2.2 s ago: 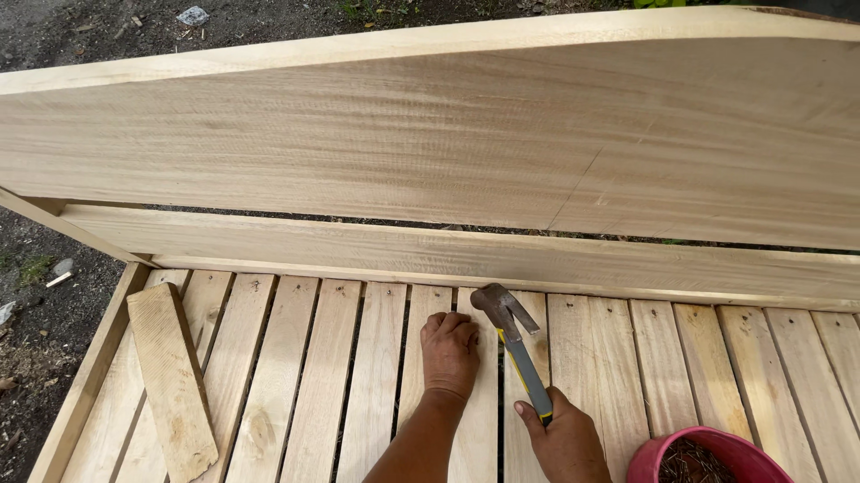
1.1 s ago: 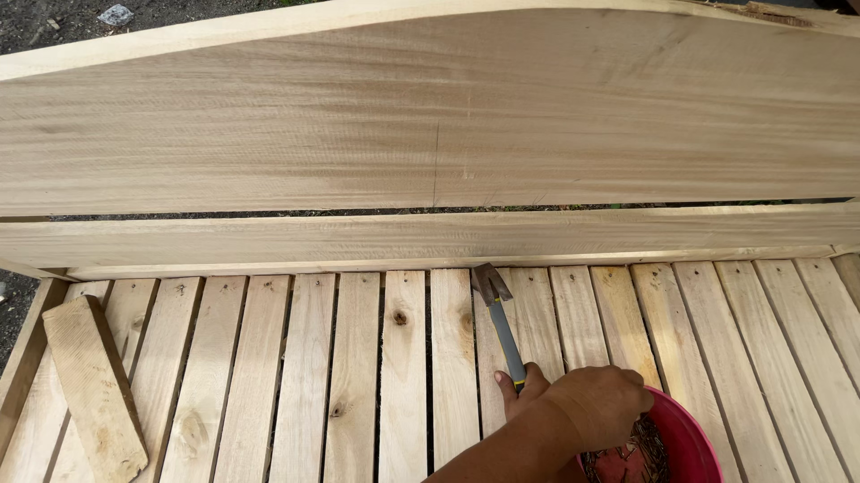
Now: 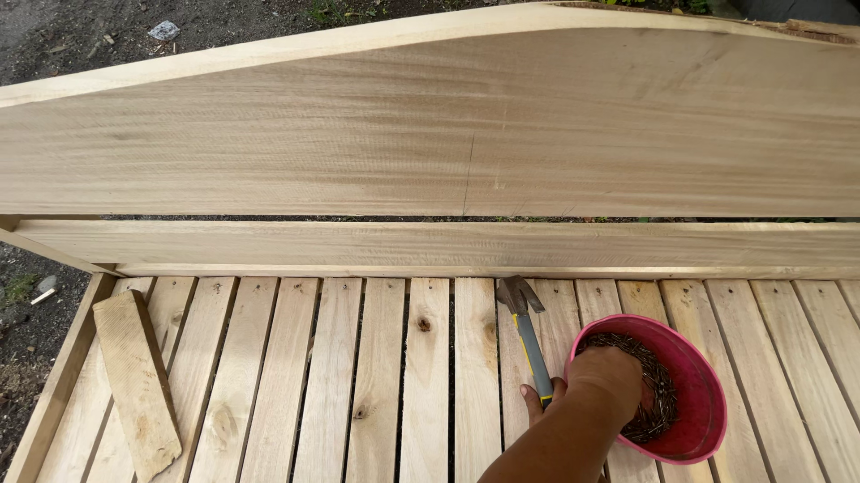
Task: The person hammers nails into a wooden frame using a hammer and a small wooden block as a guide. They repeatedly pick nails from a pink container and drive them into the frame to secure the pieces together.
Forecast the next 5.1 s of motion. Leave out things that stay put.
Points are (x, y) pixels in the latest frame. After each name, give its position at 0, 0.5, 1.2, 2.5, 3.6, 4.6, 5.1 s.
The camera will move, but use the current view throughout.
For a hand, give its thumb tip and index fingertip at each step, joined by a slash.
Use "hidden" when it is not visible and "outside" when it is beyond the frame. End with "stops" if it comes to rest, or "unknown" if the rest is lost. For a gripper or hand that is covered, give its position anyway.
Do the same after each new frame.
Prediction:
claw hammer with grey and yellow handle: (529, 341) (530, 340) (536, 351) (527, 359) (525, 352) (532, 339) (521, 323)
small metal nail: hidden hidden (540, 338) (463, 295) (479, 290) (481, 285) hidden
left hand: (621, 393)/(622, 386) (625, 351)/(633, 349) (549, 344)/(549, 334) (464, 294)/(465, 291) (475, 292)/(478, 287) (474, 345)/(476, 316) (475, 342)/(474, 320)
right hand: (528, 387)/(546, 384) (526, 396)/(547, 391) (526, 388)/(545, 391) (527, 409)/(546, 419) (514, 397)/(537, 406) (524, 383)/(548, 392) (519, 373)/(545, 385)

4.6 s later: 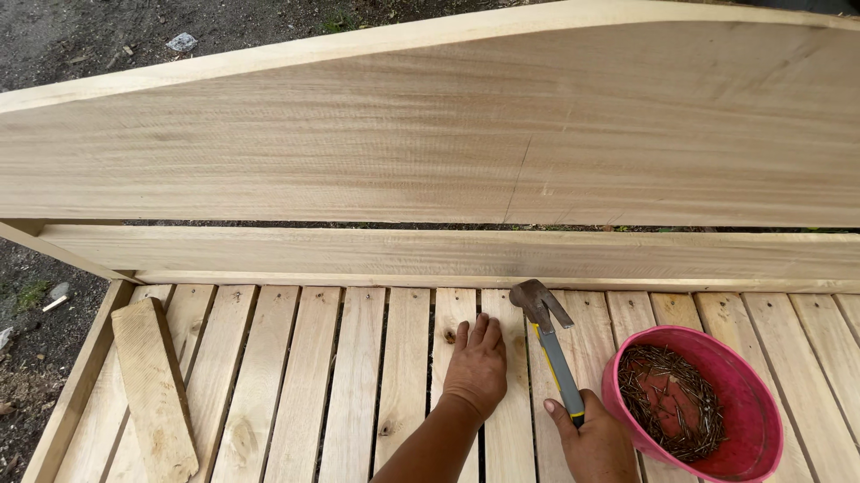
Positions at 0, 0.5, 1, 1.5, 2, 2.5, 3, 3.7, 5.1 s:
claw hammer with grey and yellow handle: (554, 353) (543, 336) (554, 345) (542, 338) (544, 353) (446, 367) (362, 353) (342, 353) (535, 361)
small wooden block: (155, 392) (155, 392) (155, 392) (155, 392) (155, 392) (155, 392) (155, 392) (168, 375) (433, 366)
left hand: (493, 359)/(494, 329) (494, 356)/(492, 332) (494, 351)/(494, 336) (493, 350)/(496, 333) (490, 348)/(504, 321) (439, 383)/(445, 365) (304, 366)/(290, 324) (279, 376)/(242, 338) (451, 365)/(464, 334)
right hand: (547, 399)/(570, 409) (542, 389)/(569, 401) (548, 395)/(571, 403) (543, 385)/(571, 397) (543, 401)/(565, 419) (443, 422)/(467, 435) (363, 409)/(394, 422) (345, 411)/(382, 423) (525, 415)/(547, 436)

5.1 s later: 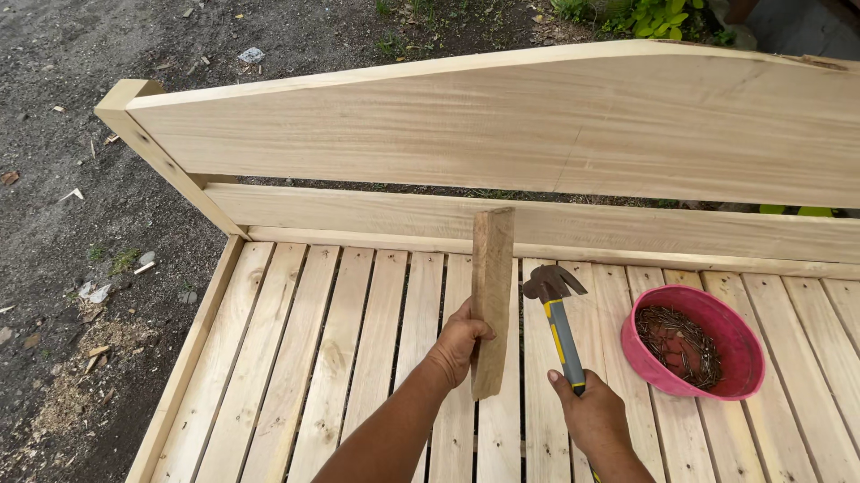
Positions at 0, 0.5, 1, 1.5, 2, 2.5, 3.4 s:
claw hammer with grey and yellow handle: (560, 331) (556, 330) (543, 343) (536, 352) (579, 325) (554, 324) (573, 325)
small wooden block: (490, 302) (451, 270) (473, 263) (458, 287) (485, 280) (486, 283) (498, 271)
left hand: (492, 325)/(501, 304) (457, 261)/(437, 254) (487, 288)/(455, 225) (497, 315)/(470, 272) (509, 317)/(488, 264) (507, 316)/(489, 262) (531, 292)/(520, 254)
right hand: (551, 374)/(568, 396) (546, 372)/(562, 396) (532, 382)/(549, 407) (529, 392)/(546, 418) (549, 367)/(561, 381) (542, 363)/(559, 373) (544, 365)/(555, 381)

